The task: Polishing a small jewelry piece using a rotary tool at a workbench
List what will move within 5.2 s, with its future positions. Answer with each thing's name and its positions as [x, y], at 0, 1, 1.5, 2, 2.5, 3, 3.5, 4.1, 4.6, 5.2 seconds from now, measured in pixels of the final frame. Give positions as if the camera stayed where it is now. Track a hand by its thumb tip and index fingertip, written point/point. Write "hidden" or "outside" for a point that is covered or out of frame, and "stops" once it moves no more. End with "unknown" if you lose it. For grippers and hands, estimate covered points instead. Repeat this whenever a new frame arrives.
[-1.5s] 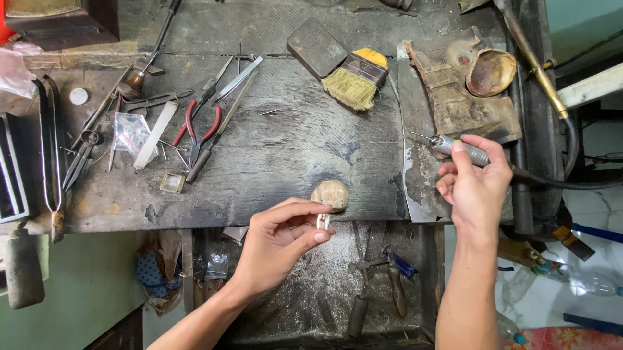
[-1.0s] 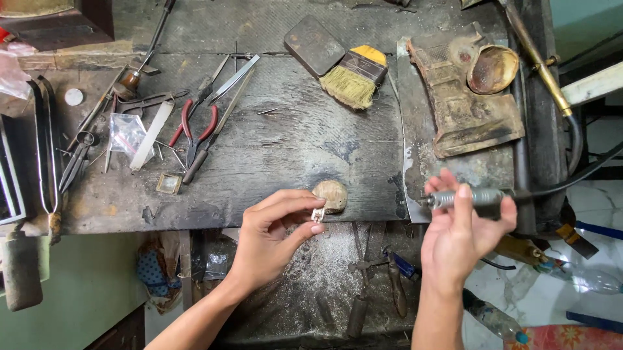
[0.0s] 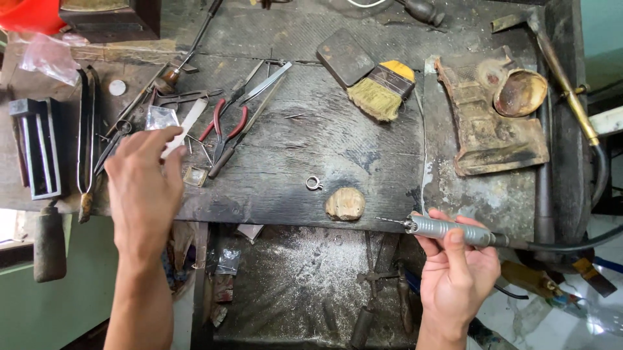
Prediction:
small silver ring: [312, 183] [312, 183] [312, 183] [333, 186] [354, 189] [356, 188] stops
silver rotary tool handpiece: [451, 231] [420, 234] [447, 235] [459, 224] [451, 221] [447, 230] [429, 224] [423, 220] [420, 219] [416, 217]
flat white wax stick: [184, 128] [343, 224] [206, 126] [198, 125] stops
left hand: [180, 146]/[178, 126] [341, 239]/[347, 211] [211, 139]/[201, 122] [328, 199]/[337, 183] [351, 191]/[358, 184] [353, 192]/[356, 189] [354, 189]/[351, 189] [354, 188]/[350, 188] [354, 192]/[348, 192] [356, 191]/[354, 193]
right hand: [452, 230]/[458, 220] [422, 235]/[431, 224] [451, 236]/[460, 226] [451, 227]/[473, 214] [451, 224]/[468, 210] [443, 233]/[471, 227] [420, 223]/[449, 221] [415, 215]/[444, 215] [413, 215]/[441, 214] [403, 210]/[433, 210]

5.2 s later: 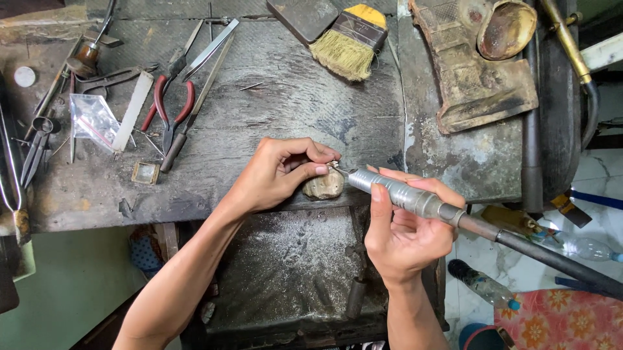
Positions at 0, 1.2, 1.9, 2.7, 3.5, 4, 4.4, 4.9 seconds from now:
right hand: [379, 186]/[413, 183] [388, 190]/[420, 188] [388, 188]/[421, 189] [385, 186]/[419, 189] [380, 190]/[416, 188] [373, 188]/[403, 188] [371, 190]/[401, 187] [368, 191]/[396, 186]

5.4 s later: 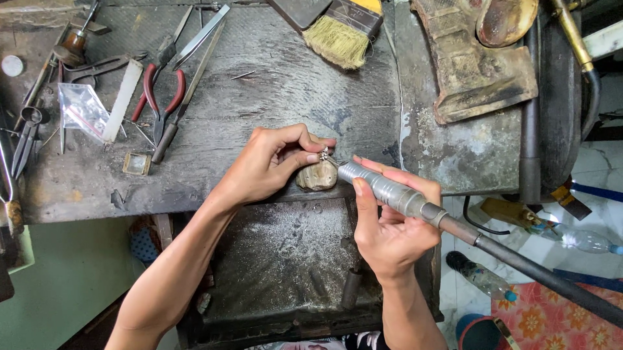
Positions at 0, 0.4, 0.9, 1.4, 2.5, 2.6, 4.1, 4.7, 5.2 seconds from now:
silver rotary tool handpiece: [383, 190] [384, 188] [384, 188] [407, 193] [419, 197] [419, 197] [400, 187] [392, 188] [386, 188]
left hand: [319, 155]/[313, 159] [319, 155]/[313, 159] [319, 155]/[313, 159] [318, 154]/[312, 158] [316, 143]/[330, 138] [316, 144]/[330, 138] [316, 156]/[319, 153] [320, 155]/[319, 157] [321, 155]/[314, 159]
right hand: [359, 181]/[387, 174] [361, 180]/[385, 173] [359, 178]/[386, 171] [388, 182]/[419, 178] [410, 187]/[437, 187] [411, 187]/[437, 187] [384, 180]/[419, 180] [374, 180]/[411, 180] [360, 181]/[388, 174]

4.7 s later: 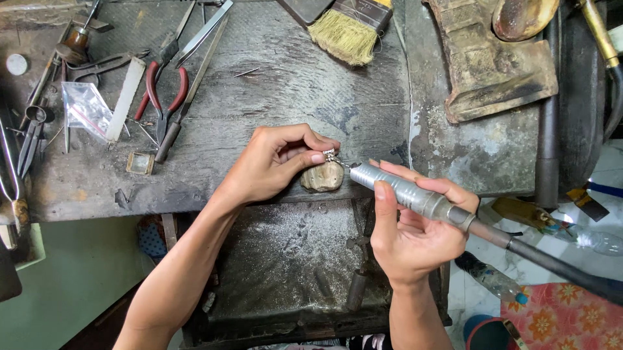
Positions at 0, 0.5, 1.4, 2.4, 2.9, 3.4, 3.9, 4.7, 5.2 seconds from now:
small silver ring: [329, 156] [329, 155] [330, 156] [330, 155] [330, 155] [330, 156] [331, 157] [321, 142] [316, 141]
silver rotary tool handpiece: [400, 192] [393, 192] [391, 193] [407, 196] [403, 197] [390, 198] [397, 202] [422, 200] [422, 201]
left hand: [325, 156]/[325, 158] [325, 155]/[319, 159] [326, 156]/[320, 160] [323, 155]/[319, 159] [323, 156]/[324, 156] [327, 157]/[323, 160] [325, 159]/[324, 160] [313, 144]/[321, 127] [308, 138]/[319, 129]
right hand: [381, 183]/[420, 184] [366, 184]/[395, 176] [362, 183]/[386, 174] [380, 185]/[411, 180] [377, 186]/[404, 180] [363, 186]/[390, 182] [368, 192]/[400, 183] [397, 193]/[429, 186] [400, 193]/[433, 185]

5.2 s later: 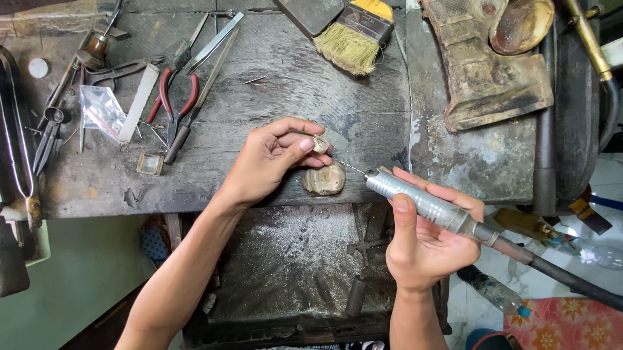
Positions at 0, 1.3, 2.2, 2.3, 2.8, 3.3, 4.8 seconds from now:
small silver ring: [319, 145] [288, 150] [288, 150] [288, 150] [325, 159] [330, 158] [331, 158]
silver rotary tool handpiece: [421, 203] [415, 208] [418, 207] [424, 205] [431, 192] [406, 194] [400, 192]
flat white wax stick: [139, 104] [134, 97] [175, 99] [148, 103] [125, 106] stops
left hand: [312, 142]/[322, 134] [127, 110]/[129, 99] [174, 122]/[172, 111] [154, 114]/[136, 96] [321, 164]/[325, 146] [322, 162]/[325, 160] [323, 162]/[323, 160]
right hand: [400, 195]/[432, 188] [398, 203]/[429, 196] [406, 207]/[435, 196] [413, 204]/[442, 193] [424, 191]/[456, 181] [393, 191]/[422, 184] [386, 189]/[417, 184]

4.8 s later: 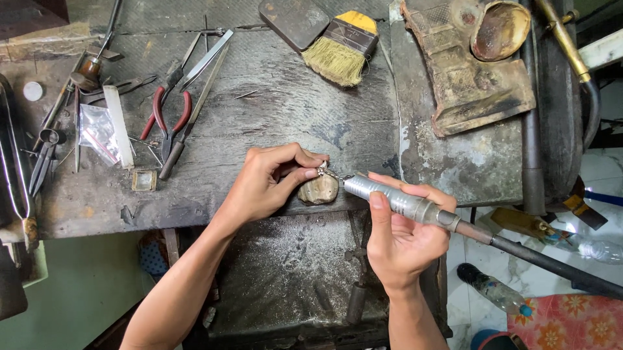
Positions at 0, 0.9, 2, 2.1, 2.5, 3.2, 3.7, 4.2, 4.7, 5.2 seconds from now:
silver rotary tool handpiece: [390, 199] [386, 203] [384, 203] [383, 203] [384, 200] [384, 202] [408, 198] [395, 198] [390, 189] [382, 193]
right hand: [377, 197]/[406, 191] [361, 197]/[385, 186] [356, 195]/[379, 184] [358, 195]/[381, 185] [358, 193]/[380, 184] [359, 196]/[384, 185] [390, 196]/[425, 189] [380, 198]/[407, 188] [371, 185]/[394, 178] [357, 187]/[380, 178]

